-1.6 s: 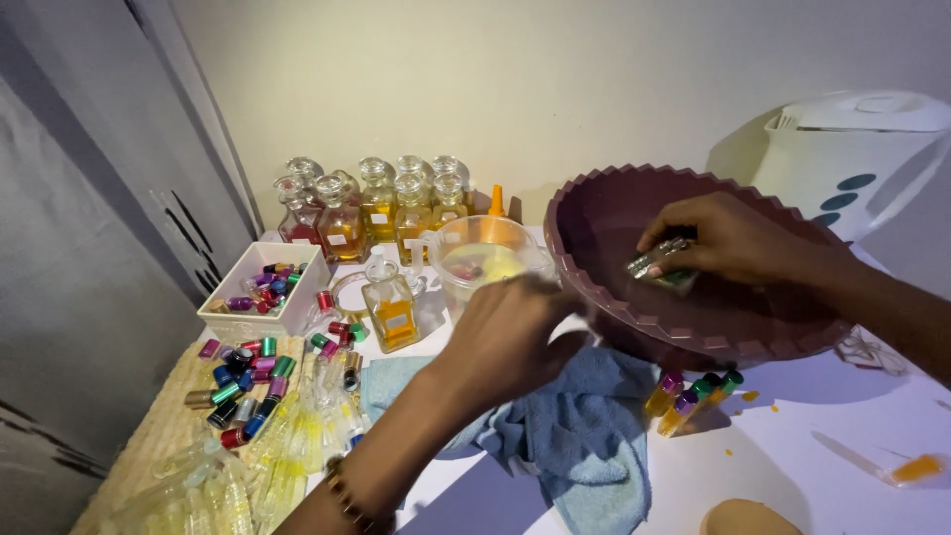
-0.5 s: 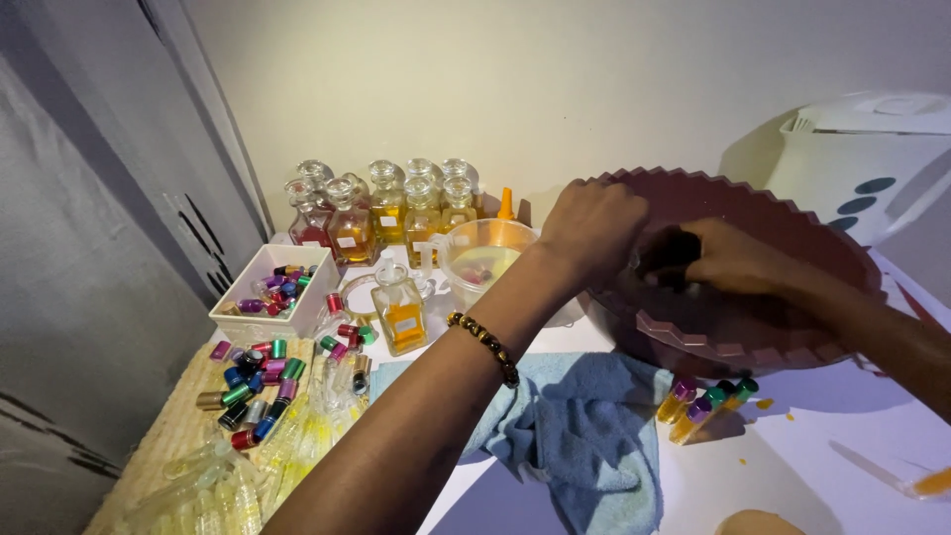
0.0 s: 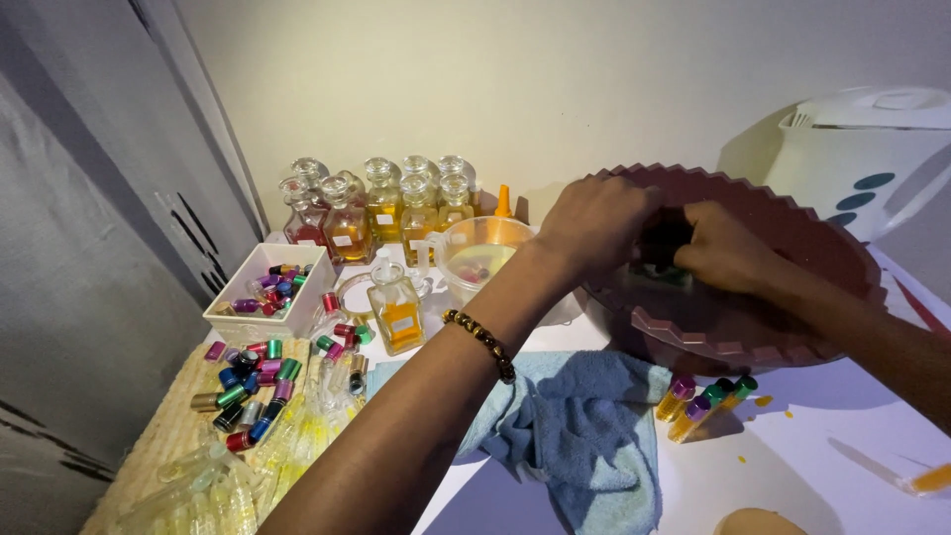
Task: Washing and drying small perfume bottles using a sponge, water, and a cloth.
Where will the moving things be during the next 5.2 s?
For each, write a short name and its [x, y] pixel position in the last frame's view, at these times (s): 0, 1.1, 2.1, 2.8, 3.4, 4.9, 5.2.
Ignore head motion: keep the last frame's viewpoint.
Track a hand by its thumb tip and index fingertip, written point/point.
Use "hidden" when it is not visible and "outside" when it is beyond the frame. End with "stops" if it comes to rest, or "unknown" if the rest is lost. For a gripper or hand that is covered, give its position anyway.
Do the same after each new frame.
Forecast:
small clear glass perfume bottle: hidden [653, 237] hidden [657, 247] [651, 217] [696, 287] [691, 302]
left hand: [632, 240]/[644, 215] [618, 261]/[615, 249] [599, 265]/[609, 260] [630, 260]/[631, 215] [625, 246]/[614, 257] [620, 272]/[604, 283] [613, 273]/[601, 283]
right hand: [672, 256]/[662, 252] [660, 244]/[648, 233] [665, 278]/[658, 283] [653, 271]/[657, 275] [654, 238]/[639, 219] [698, 298]/[713, 298] [695, 311]/[698, 317]

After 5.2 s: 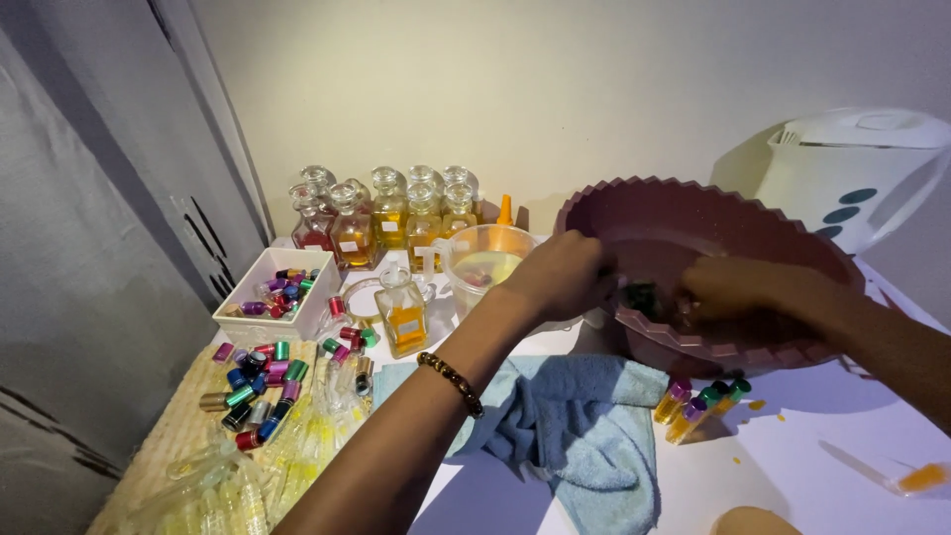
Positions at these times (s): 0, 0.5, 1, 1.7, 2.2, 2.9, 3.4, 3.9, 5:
small clear glass perfume bottle: [685, 309] hidden hidden hidden [699, 290] [681, 258] hidden hidden hidden
left hand: [611, 279]/[600, 289] [558, 255]/[559, 254] [524, 252]/[527, 254] [487, 252]/[492, 251] [484, 261]/[475, 268] [477, 259]/[466, 265] [481, 261]/[472, 262] [483, 260]/[474, 264] [622, 244]/[620, 238]
right hand: [689, 317]/[692, 324] [660, 325]/[634, 291] [750, 345]/[721, 318] [729, 367]/[707, 354] [768, 340]/[756, 347] [674, 249]/[685, 273] [678, 259]/[658, 256] [666, 257]/[665, 255] [643, 331]/[662, 306]

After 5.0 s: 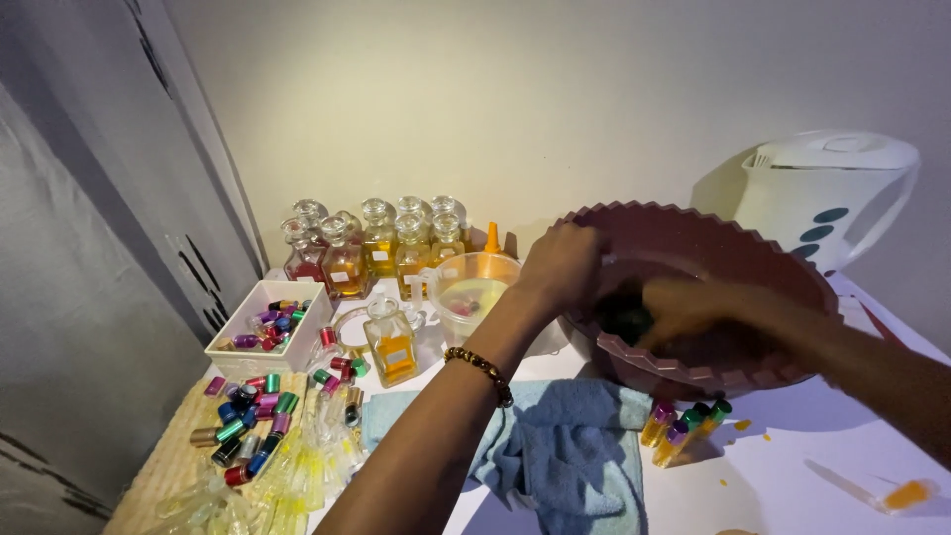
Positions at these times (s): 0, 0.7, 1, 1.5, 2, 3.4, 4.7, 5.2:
yellow and green sponge: [626, 317] [636, 241] [618, 238] [628, 243] [620, 234] [620, 250] [623, 238] [622, 231]
left hand: [604, 269]/[603, 263] [610, 246]/[609, 254] [602, 241]/[608, 246] [615, 239]/[618, 247] [615, 233]/[612, 237] [636, 264]/[622, 277] [620, 251]/[621, 259] [611, 238]/[606, 255]
right hand: [630, 354]/[648, 328] [636, 244]/[632, 207] [618, 224]/[608, 209] [620, 227]/[625, 218] [622, 218]/[628, 197] [637, 259]/[630, 242] [633, 240]/[623, 230] [629, 241]/[623, 223]

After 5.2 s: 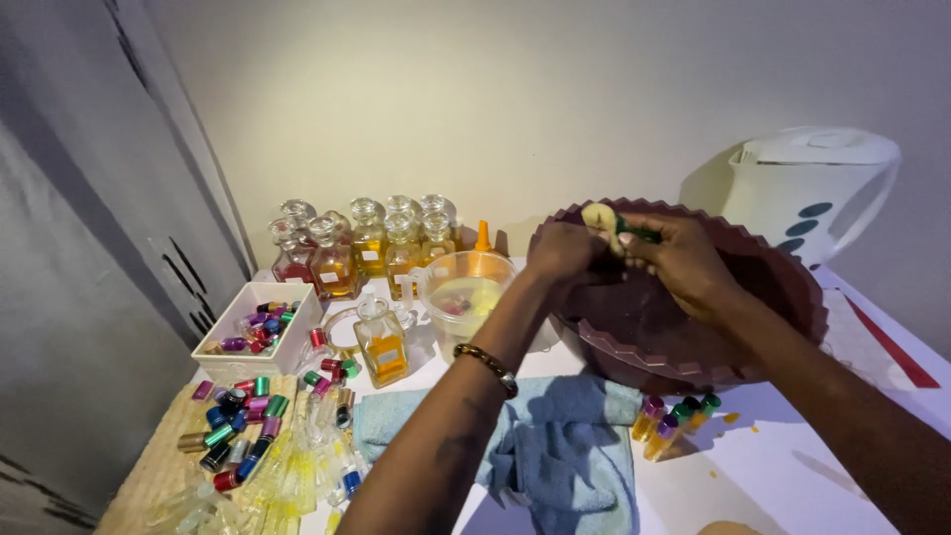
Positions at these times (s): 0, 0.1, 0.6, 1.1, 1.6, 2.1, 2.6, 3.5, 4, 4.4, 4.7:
yellow and green sponge: [614, 230] [613, 232] [616, 225] [618, 226] [632, 220] [633, 222] [625, 225] [638, 227] [639, 223] [638, 225] [649, 227]
left hand: [602, 237]/[598, 254] [595, 234]/[589, 244] [607, 230]/[609, 235] [620, 232]/[623, 237] [625, 228]/[630, 235] [632, 238]/[645, 240] [628, 235]/[640, 247] [622, 236]/[630, 236] [628, 234]/[633, 235] [631, 232]/[635, 229] [623, 244]/[623, 242]
right hand: [621, 240]/[615, 222] [618, 240]/[614, 221] [617, 234]/[617, 213] [624, 241]/[623, 219] [635, 230]/[634, 216] [641, 229]/[640, 216] [630, 233]/[629, 222] [624, 231]/[626, 223] [623, 223]/[624, 220] [624, 214]/[630, 219] [633, 220]/[641, 220]

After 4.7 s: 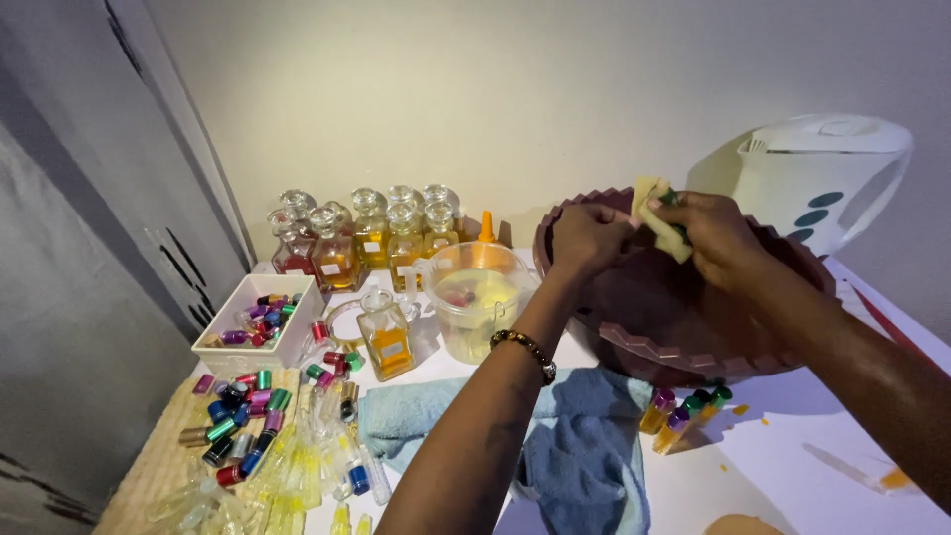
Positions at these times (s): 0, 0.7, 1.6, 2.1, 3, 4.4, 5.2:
yellow and green sponge: [658, 215] [643, 218] [648, 225] [650, 231] [653, 245] [637, 217] [653, 221]
left hand: [632, 233]/[632, 230] [613, 228]/[621, 231] [619, 218]/[618, 234] [622, 218]/[616, 235] [611, 213]/[608, 243] [620, 218]/[614, 235] [630, 223]/[625, 231]
right hand: [643, 208]/[650, 209] [636, 227]/[635, 204] [630, 230]/[637, 219] [630, 230]/[635, 219] [639, 246]/[633, 232] [628, 216]/[635, 226] [635, 225]/[637, 216]

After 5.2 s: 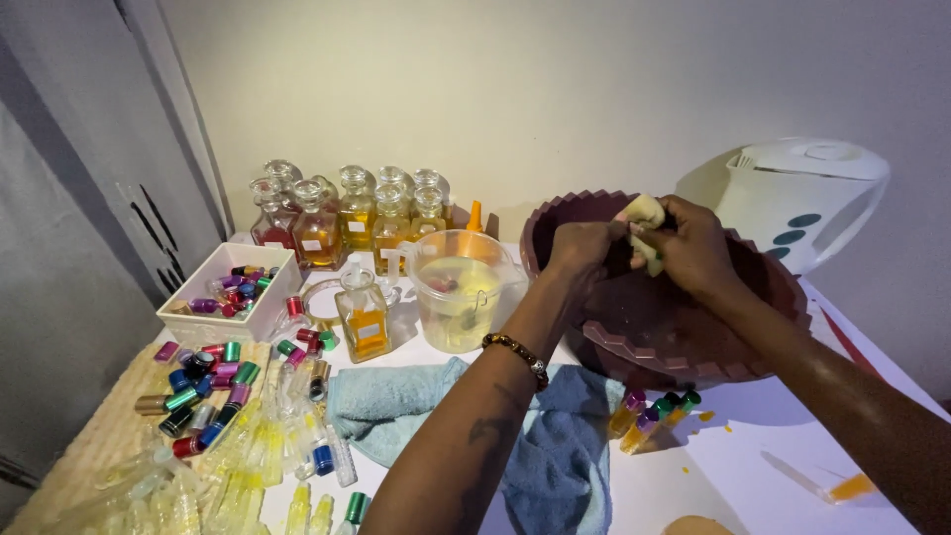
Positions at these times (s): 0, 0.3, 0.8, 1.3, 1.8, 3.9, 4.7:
yellow and green sponge: [646, 227] [649, 225] [647, 216] [643, 225] [647, 226] [638, 305] [638, 305]
light blue cloth: [516, 435] [516, 435] [516, 435] [516, 435] [516, 435] [471, 428] [472, 432]
left hand: [622, 228]/[616, 235] [633, 221]/[627, 230] [640, 213]/[632, 221] [629, 227]/[628, 239] [620, 223]/[623, 238] [434, 475]/[431, 470] [437, 506]/[455, 488]

